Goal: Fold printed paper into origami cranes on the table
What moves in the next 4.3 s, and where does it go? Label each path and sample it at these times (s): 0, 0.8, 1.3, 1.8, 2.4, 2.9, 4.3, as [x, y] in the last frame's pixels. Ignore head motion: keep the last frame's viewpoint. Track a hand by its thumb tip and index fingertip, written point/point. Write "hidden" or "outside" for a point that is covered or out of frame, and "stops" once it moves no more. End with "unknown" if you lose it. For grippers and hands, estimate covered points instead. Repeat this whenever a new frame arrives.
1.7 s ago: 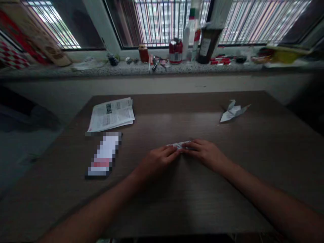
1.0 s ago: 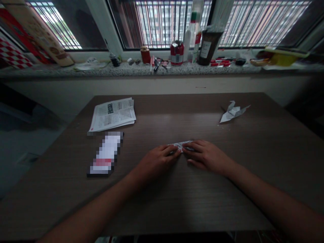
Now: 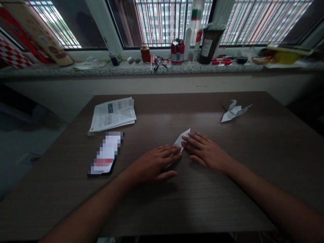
left hand: [176, 175]/[183, 156] [180, 172]/[184, 154] [182, 172]/[186, 155] [183, 171]/[185, 155] [179, 162]/[184, 152] [179, 161]/[184, 151] [173, 157]/[178, 149]
right hand: [190, 158]/[181, 145] [190, 149]/[185, 133] [190, 151]/[181, 145] [186, 155]/[182, 144] [189, 150]/[182, 143] [186, 153]/[182, 143] [189, 158]/[181, 147]

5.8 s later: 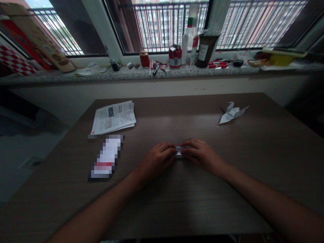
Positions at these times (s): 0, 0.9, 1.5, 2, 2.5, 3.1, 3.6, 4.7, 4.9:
left hand: [174, 157]/[178, 153] [175, 155]/[177, 155] [172, 153]/[175, 149] [171, 151]/[173, 149] [168, 150]/[168, 151] [173, 156]/[173, 157] [171, 156]/[170, 157] [174, 156]/[173, 155] [171, 152]/[171, 155]
right hand: [185, 156]/[181, 154] [185, 154]/[184, 155] [188, 151]/[189, 153] [189, 150]/[189, 152] [191, 149]/[191, 151] [189, 154]/[188, 154] [190, 152]/[190, 153] stops

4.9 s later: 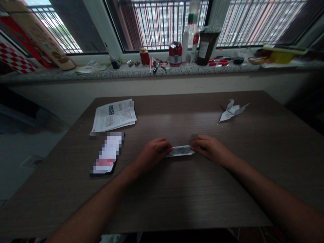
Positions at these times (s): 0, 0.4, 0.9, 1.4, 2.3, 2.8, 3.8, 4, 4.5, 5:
left hand: [172, 150]/[171, 152] [171, 150]/[175, 148] [174, 155]/[174, 150] [174, 150]/[174, 148] [173, 151]/[174, 152] [175, 162]/[179, 153] [174, 163]/[182, 149] [176, 163]/[182, 149] [179, 166]/[182, 149] [179, 162]/[179, 154]
right hand: [192, 149]/[192, 151] [193, 148]/[192, 150] [189, 154]/[185, 148] [187, 149]/[184, 148] [186, 151]/[183, 152] [187, 158]/[179, 153] [187, 157]/[179, 149] [186, 159]/[179, 149] [188, 151]/[180, 145] [181, 135]/[179, 129]

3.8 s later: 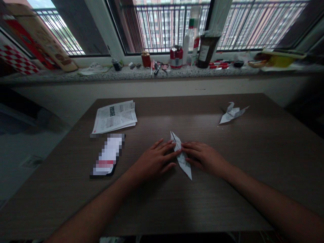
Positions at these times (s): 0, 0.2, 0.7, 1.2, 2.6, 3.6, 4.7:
partly folded printed paper: [181, 155] [181, 155] [181, 155] [178, 155] [178, 157] [171, 170] [167, 163]
left hand: [174, 165]/[182, 151] [176, 164]/[182, 151] [179, 168]/[182, 151] [179, 164]/[180, 156] [177, 155]/[180, 151] [180, 156]/[178, 157] [172, 148]/[169, 149]
right hand: [187, 159]/[179, 151] [186, 161]/[179, 151] [188, 153]/[180, 147] [182, 137]/[179, 130] [185, 149]/[185, 150] [180, 156]/[182, 157] [186, 154]/[176, 146]

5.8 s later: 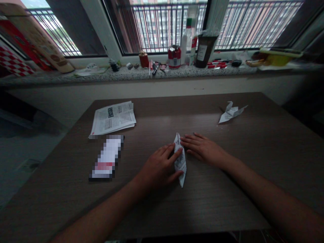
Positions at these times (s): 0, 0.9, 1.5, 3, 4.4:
partly folded printed paper: [180, 159] [184, 156] stops
left hand: [181, 173]/[182, 151] [185, 176]/[190, 161] [181, 187]/[194, 173] [183, 188]/[196, 172] [177, 157]/[181, 152]
right hand: [188, 152]/[178, 144] [186, 148]/[178, 138] [185, 146]/[177, 134] [192, 156]/[183, 151] [189, 153]/[183, 150]

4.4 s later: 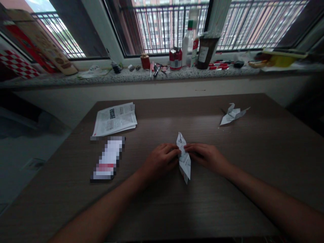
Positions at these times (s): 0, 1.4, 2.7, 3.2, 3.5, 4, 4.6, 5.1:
partly folded printed paper: [184, 157] [183, 160] [179, 150] stops
left hand: [177, 159]/[182, 153] [177, 156]/[178, 156] [176, 157]/[177, 148] [173, 161]/[179, 154] [173, 165]/[180, 154] [174, 168]/[183, 157] stops
right hand: [190, 156]/[184, 152] [187, 154]/[187, 153] [187, 158]/[179, 155] [192, 156]/[181, 155] [192, 156]/[182, 154] [189, 158]/[183, 150] [185, 165]/[180, 146] [181, 165]/[176, 144]

